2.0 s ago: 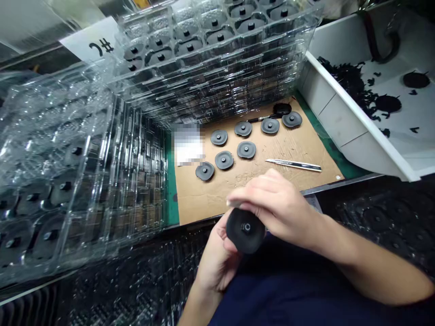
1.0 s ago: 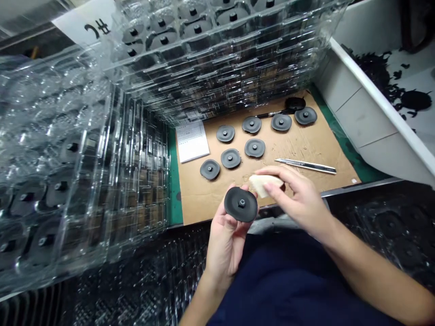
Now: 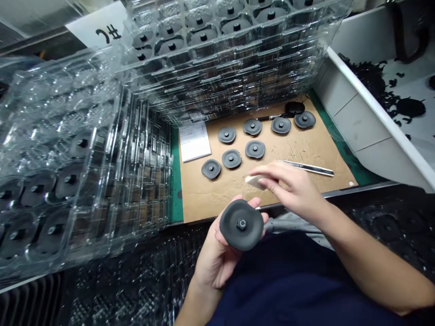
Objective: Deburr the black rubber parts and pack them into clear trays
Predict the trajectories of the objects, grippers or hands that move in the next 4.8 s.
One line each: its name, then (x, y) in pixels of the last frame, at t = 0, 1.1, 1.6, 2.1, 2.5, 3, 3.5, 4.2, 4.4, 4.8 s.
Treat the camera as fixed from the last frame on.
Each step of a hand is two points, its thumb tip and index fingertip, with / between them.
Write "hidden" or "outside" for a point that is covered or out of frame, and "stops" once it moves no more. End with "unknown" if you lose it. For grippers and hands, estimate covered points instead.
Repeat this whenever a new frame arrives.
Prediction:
black rubber disc: (241, 225) hidden (242, 218) (245, 224) (247, 228) (235, 227) (225, 215) (235, 233) (202, 250) (141, 283)
cream wedge sponge: (256, 181) (221, 230) (264, 189) (255, 198) (245, 208) (261, 182) stops
right hand: (262, 182)/(249, 179) (247, 230)/(230, 226) (268, 195)/(258, 188) (262, 233)/(243, 220) (271, 213)/(249, 214) (266, 187)/(257, 180) (267, 194)/(257, 190) (245, 237)/(248, 243) (255, 231)/(250, 227) (263, 195)/(262, 171)

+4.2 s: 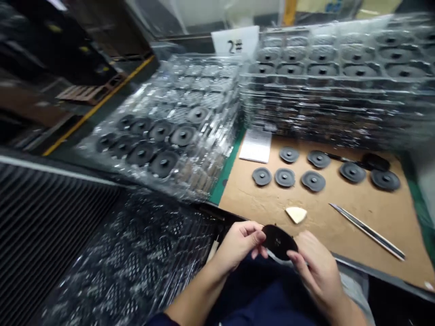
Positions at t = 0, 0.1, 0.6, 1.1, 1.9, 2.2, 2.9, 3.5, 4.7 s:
black rubber disc: (279, 242) (233, 241) (166, 235) hidden hidden hidden hidden hidden hidden
cream wedge sponge: (296, 215) (296, 215) (296, 215) (296, 215) (296, 215) (296, 215) (296, 215) (303, 209) (268, 224)
black rubber disc: hidden hidden hidden hidden hidden outside (344, 264) (273, 202) (275, 201)
left hand: (264, 230)/(264, 243) (227, 231)/(227, 235) (167, 225)/(163, 219) (201, 229)/(205, 219) (280, 214)/(291, 214) (281, 215)/(293, 214) (331, 283)/(349, 252) (268, 202)/(266, 192) (274, 205)/(268, 194)
right hand: (293, 250)/(289, 258) (295, 252)/(288, 246) (305, 224)/(311, 202) (303, 213)/(307, 202) unknown

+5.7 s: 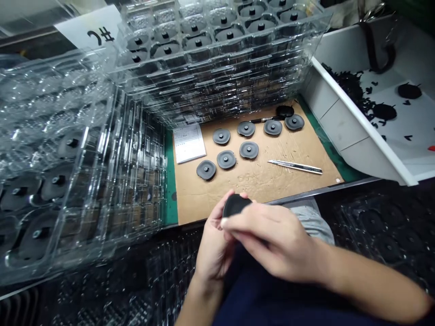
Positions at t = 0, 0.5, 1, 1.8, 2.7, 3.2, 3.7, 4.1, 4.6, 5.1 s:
cream wedge sponge: (225, 223) (240, 203) (222, 201) hidden (229, 211) (266, 223) (231, 199) (246, 187) stops
black rubber disc: (235, 208) (248, 228) (243, 219) (228, 207) (239, 231) (236, 222) (233, 216) (219, 216) (208, 217) (216, 232)
left hand: (240, 223)/(234, 193) (236, 231)/(248, 203) (235, 221)/(243, 198) (228, 214)/(228, 194) (239, 221)/(245, 204) (213, 228)/(238, 202) (213, 224)/(232, 201) (193, 220)/(221, 195) (179, 214)/(214, 194) (183, 231)/(225, 203)
right hand: (245, 229)/(228, 221) (246, 208)/(234, 210) (241, 202)/(227, 202) (232, 220)/(219, 219) (241, 217)/(228, 221) (259, 214)/(254, 215) (247, 202)/(235, 201) (249, 185)/(243, 179) (264, 190)/(256, 185) (261, 196)/(251, 193)

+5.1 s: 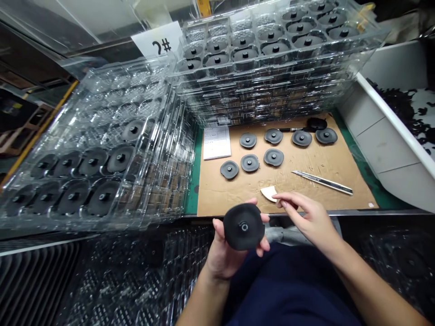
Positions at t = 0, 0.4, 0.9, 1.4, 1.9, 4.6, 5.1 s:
black rubber disc: (243, 226) (249, 227) (269, 221) (275, 234) (282, 232) hidden hidden
black rubber disc: hidden hidden hidden hidden hidden (380, 81) (391, 59)
left hand: (215, 219)/(253, 202) (225, 216)/(263, 206) (281, 243)/(252, 199) (295, 255)/(259, 194) (307, 254)/(272, 194) unknown
right hand: (284, 203)/(273, 199) (287, 210)/(276, 207) (291, 210)/(282, 201) (294, 239)/(280, 223) (304, 238)/(292, 227) (375, 81)/(381, 78) (378, 63)/(400, 51)

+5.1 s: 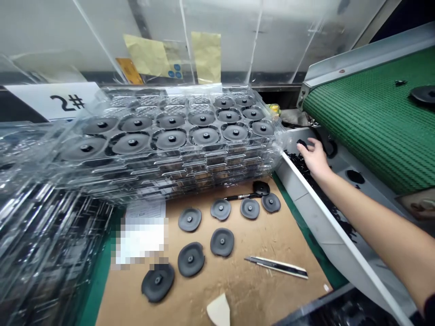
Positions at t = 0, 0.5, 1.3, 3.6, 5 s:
cream wedge sponge: (219, 311) (219, 311) outside outside outside
black rubber disc: (304, 145) outside outside outside outside
right hand: (297, 147)/(308, 139) outside/(278, 306) outside outside unknown

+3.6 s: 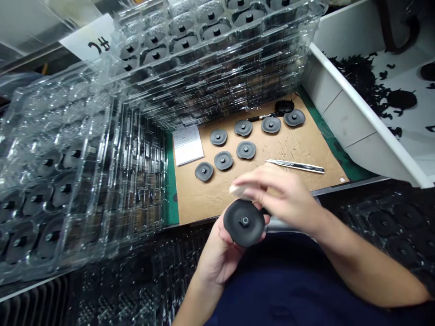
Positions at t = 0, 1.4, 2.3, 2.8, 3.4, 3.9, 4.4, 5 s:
cream wedge sponge: (239, 190) (210, 239) (265, 188) (265, 199) (218, 237) (239, 218) (209, 225) (245, 191)
black rubber disc: (244, 223) (211, 223) (230, 216) (231, 207) (223, 217) (230, 227) (228, 243) (222, 227)
left hand: (229, 231)/(246, 202) (217, 229)/(212, 202) (209, 218)/(229, 197) (219, 209)/(231, 194) (228, 223)/(222, 197) (228, 231)/(225, 203) (223, 232)/(235, 209) (198, 228)/(224, 206)
right hand: (248, 196)/(234, 191) (211, 238)/(194, 232) (263, 197)/(260, 182) (265, 198)/(257, 192) (229, 231)/(211, 225) (243, 229)/(227, 222) (228, 222)/(211, 222) (245, 189)/(239, 186)

